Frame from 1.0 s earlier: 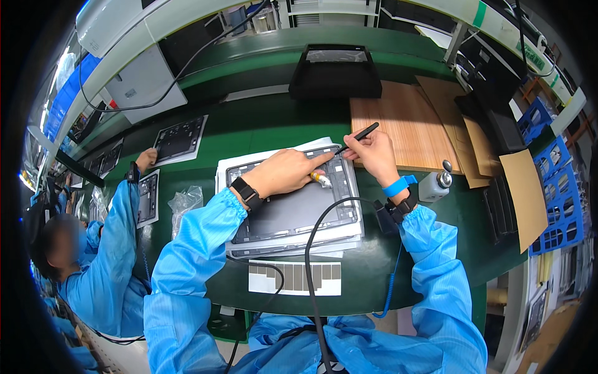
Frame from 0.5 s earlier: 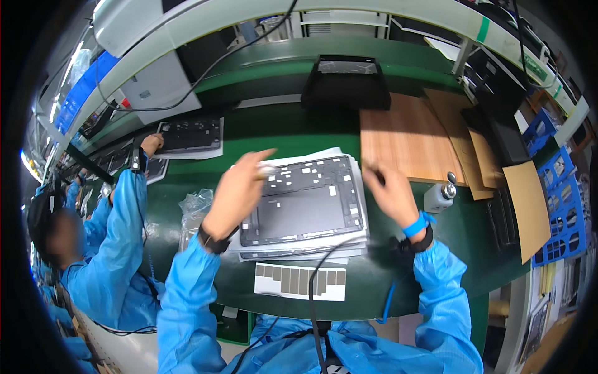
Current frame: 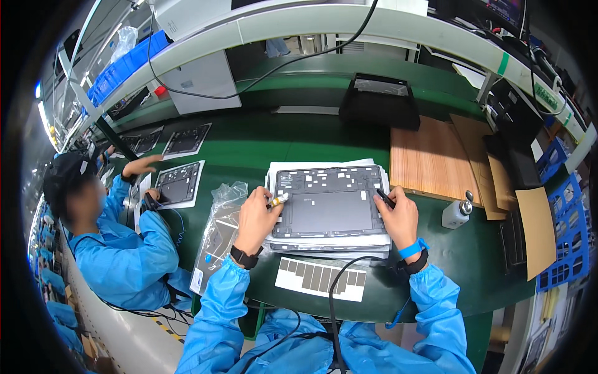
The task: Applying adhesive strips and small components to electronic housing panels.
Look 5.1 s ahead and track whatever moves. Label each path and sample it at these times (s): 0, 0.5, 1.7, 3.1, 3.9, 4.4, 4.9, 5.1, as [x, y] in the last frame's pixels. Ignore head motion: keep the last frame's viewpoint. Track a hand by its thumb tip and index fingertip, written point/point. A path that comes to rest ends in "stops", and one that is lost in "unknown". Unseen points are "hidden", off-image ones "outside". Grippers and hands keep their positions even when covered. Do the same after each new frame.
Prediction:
black tweezers: [385, 198] [379, 200] [413, 229] [330, 168] [336, 166] [360, 328] [371, 296] [374, 293]
small yellow tool with white tip: [278, 200] [256, 187] [264, 146] [308, 177] [312, 172] [279, 277] [328, 316] [331, 313]
dark gray housing panel with white liner sheet: [329, 201] [319, 201] [262, 153] stops
left hand: [276, 203]/[266, 197] [270, 185]/[263, 182] [268, 173]/[248, 136] [301, 244]/[304, 224] [299, 246]/[298, 223] [298, 280]/[316, 283] [329, 309]/[347, 297] [330, 307]/[348, 295]
right hand: [376, 199]/[391, 203] [375, 198]/[384, 204] [390, 223]/[388, 223] [315, 176]/[320, 177] [320, 175]/[326, 177] [344, 308]/[344, 299] [361, 295]/[366, 290] [366, 290]/[369, 288]

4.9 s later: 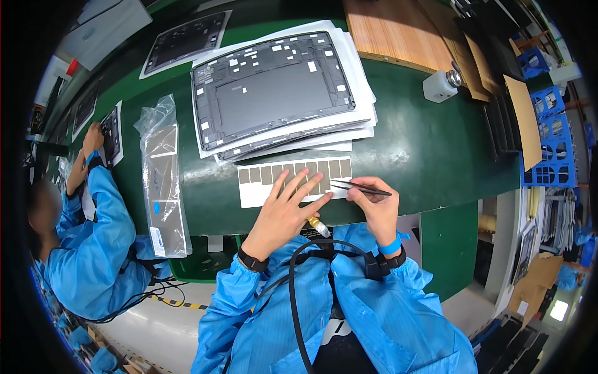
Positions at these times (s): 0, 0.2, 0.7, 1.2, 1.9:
right hand: [350, 189]/[353, 181] [354, 182]/[356, 178] [354, 177]/[354, 180] stops

